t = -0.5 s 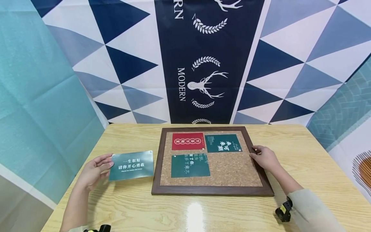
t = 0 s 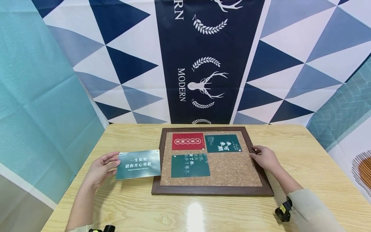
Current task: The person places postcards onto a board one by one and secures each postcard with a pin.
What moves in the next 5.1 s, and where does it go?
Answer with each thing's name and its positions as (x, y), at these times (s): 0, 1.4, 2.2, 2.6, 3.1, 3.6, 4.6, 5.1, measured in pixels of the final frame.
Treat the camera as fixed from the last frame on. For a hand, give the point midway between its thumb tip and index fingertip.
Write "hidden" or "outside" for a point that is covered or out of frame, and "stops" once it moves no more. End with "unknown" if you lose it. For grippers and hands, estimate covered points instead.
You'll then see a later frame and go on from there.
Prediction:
green postcard with two lines of white text: (139, 164) (161, 160) (175, 160) (181, 161) (188, 161) (197, 162) (211, 164) (218, 165)
left hand: (126, 157) (148, 154) (162, 152) (168, 152) (176, 152) (184, 153) (199, 154) (205, 155)

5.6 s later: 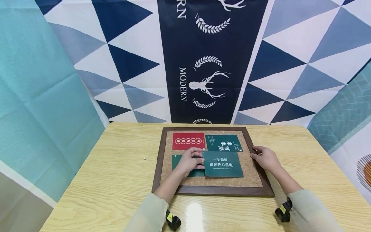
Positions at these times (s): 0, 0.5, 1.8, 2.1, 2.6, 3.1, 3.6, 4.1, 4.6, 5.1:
green postcard with two lines of white text: (222, 164) (227, 164) (232, 166) stops
left hand: (210, 155) (214, 155) (219, 158) (217, 156) (209, 153) (201, 152) (190, 152) (175, 151) (164, 149) (151, 153)

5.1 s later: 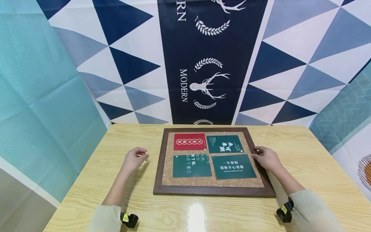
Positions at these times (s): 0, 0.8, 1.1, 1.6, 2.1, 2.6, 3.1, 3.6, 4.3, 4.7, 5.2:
small metal pin: (146, 160) (146, 160) (146, 159) (147, 160) (146, 158) (146, 156) (147, 156) (150, 155) (152, 155) (155, 155) (165, 155)
left hand: (153, 153) (151, 160) (151, 161) (152, 160) (152, 159) (151, 157) (153, 156) (155, 156) (158, 156) (161, 155) (172, 156)

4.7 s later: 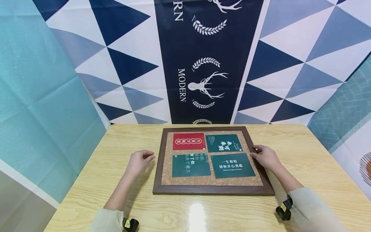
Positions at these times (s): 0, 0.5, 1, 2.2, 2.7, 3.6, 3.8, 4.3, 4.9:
small metal pin: (154, 155) (164, 155) (172, 155) (190, 158) (193, 156) (201, 157) (204, 157) (209, 155) (212, 155)
left hand: (160, 155) (171, 156) (178, 157) (198, 162) (201, 159) (209, 161) (211, 160) (215, 158) (218, 157)
right hand: (259, 150) (257, 148) (254, 148) (241, 151) (239, 154) (235, 157) (235, 158) stops

